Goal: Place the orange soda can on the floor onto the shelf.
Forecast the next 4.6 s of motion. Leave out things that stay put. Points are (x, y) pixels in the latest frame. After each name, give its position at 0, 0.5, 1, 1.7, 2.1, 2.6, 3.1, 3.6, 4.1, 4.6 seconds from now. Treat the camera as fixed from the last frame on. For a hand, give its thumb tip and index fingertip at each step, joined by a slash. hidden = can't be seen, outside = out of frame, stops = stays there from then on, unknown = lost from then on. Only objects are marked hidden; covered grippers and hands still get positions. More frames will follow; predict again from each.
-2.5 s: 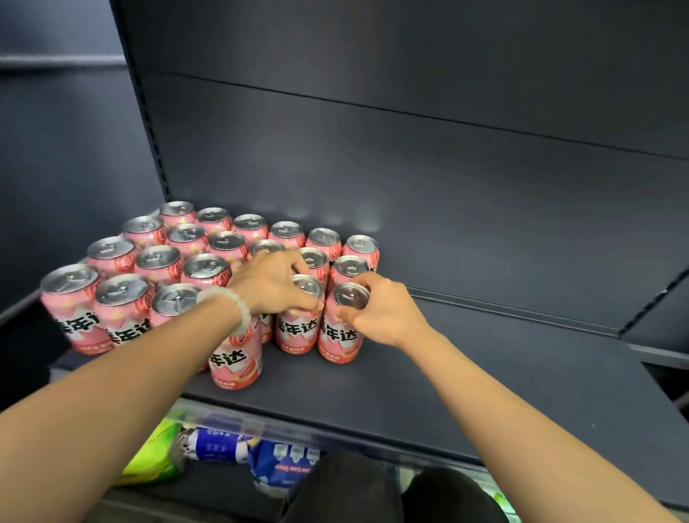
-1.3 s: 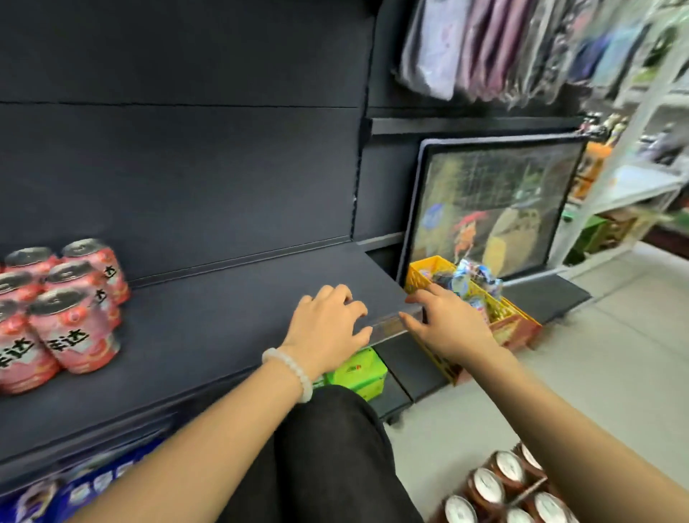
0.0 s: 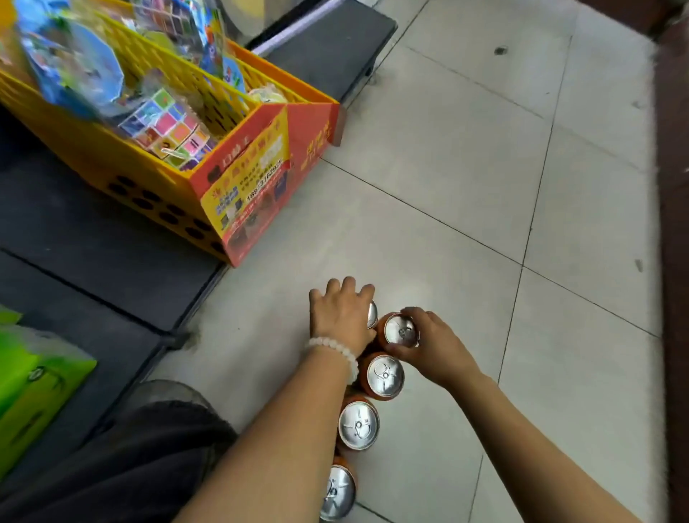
tall orange soda can: (366, 318) (369, 316) (356, 297) hidden hidden hidden hidden hidden hidden hidden
left hand: (373, 321)/(367, 283) (368, 322)/(368, 292) (379, 307)/(367, 250) unknown
right hand: (383, 345)/(399, 313) (385, 342)/(398, 322) (404, 335)/(412, 277) unknown

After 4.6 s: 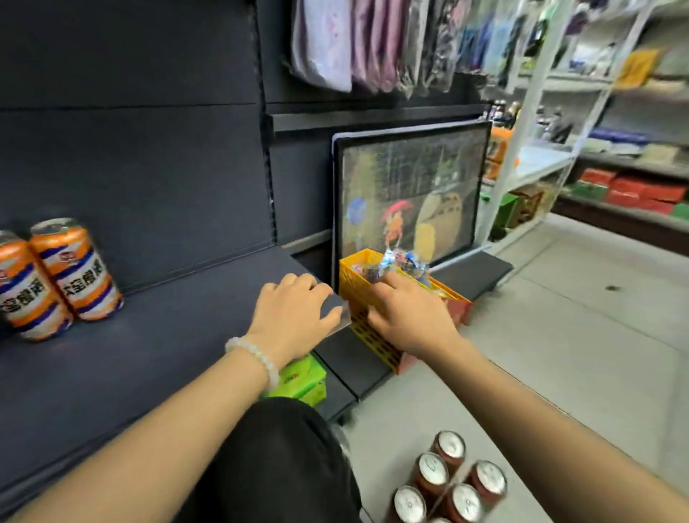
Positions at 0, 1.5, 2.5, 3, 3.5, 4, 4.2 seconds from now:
tall orange soda can: (447, 453) (450, 449) (342, 327) (120, 316) (17, 296) outside outside
tall orange soda can: (486, 484) (485, 476) (415, 340) (182, 285) (81, 280) (60, 288) (54, 288)
left hand: (343, 301)/(333, 284) (464, 452)/(450, 428) (371, 293)/(346, 281) (145, 265)/(120, 253) (32, 248)/(7, 241) (7, 267)/outside outside
right hand: (366, 306)/(371, 294) (475, 475)/(485, 459) (405, 310)/(405, 283) (164, 256)/(169, 222) (48, 254)/(56, 213) (16, 257)/(32, 216) (6, 257)/(23, 216)

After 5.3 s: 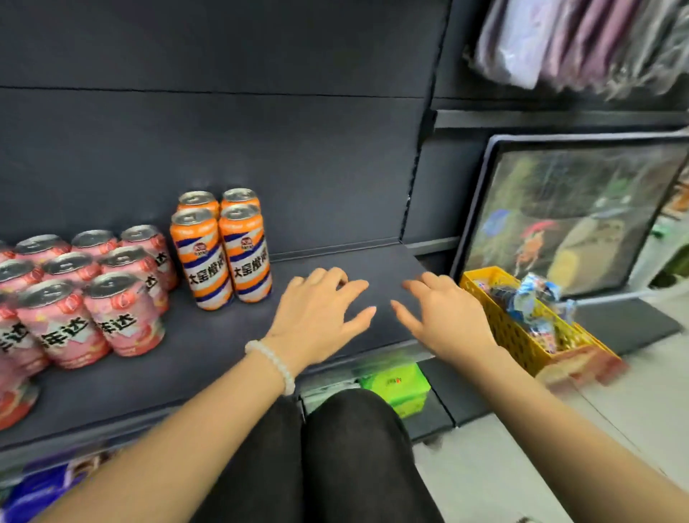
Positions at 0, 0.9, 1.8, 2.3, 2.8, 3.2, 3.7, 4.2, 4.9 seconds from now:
tall orange soda can: outside outside outside (507, 432) (319, 331) (184, 293) (189, 284) (202, 286) (201, 305)
tall orange soda can: outside outside outside (570, 477) (387, 342) (202, 260) (191, 249) (195, 246) (195, 242)
left hand: (375, 307)/(363, 284) outside/(548, 515) outside/(532, 507) (530, 457)/(515, 402) (354, 322)/(330, 274) (209, 273)/(184, 238) (203, 254)/(185, 229) (217, 265)/(184, 228) (231, 233)/(216, 236)
right hand: (390, 304)/(404, 289) outside outside (552, 467)/(557, 427) (367, 309)/(377, 277) (238, 245)/(233, 213) (212, 246)/(228, 210) (220, 255)/(235, 225) (271, 249)/(284, 221)

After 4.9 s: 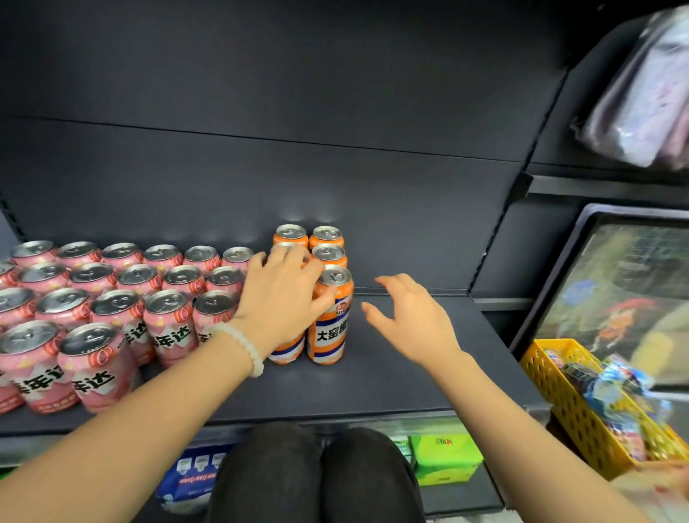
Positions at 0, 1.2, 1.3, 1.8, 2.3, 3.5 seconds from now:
tall orange soda can: outside outside outside outside outside (321, 352)
tall orange soda can: outside outside outside outside outside (382, 362)
left hand: (336, 285)/(315, 278) outside outside outside outside (357, 327)/(338, 294)
right hand: (363, 300)/(376, 272) outside outside outside outside (372, 340)/(384, 309)

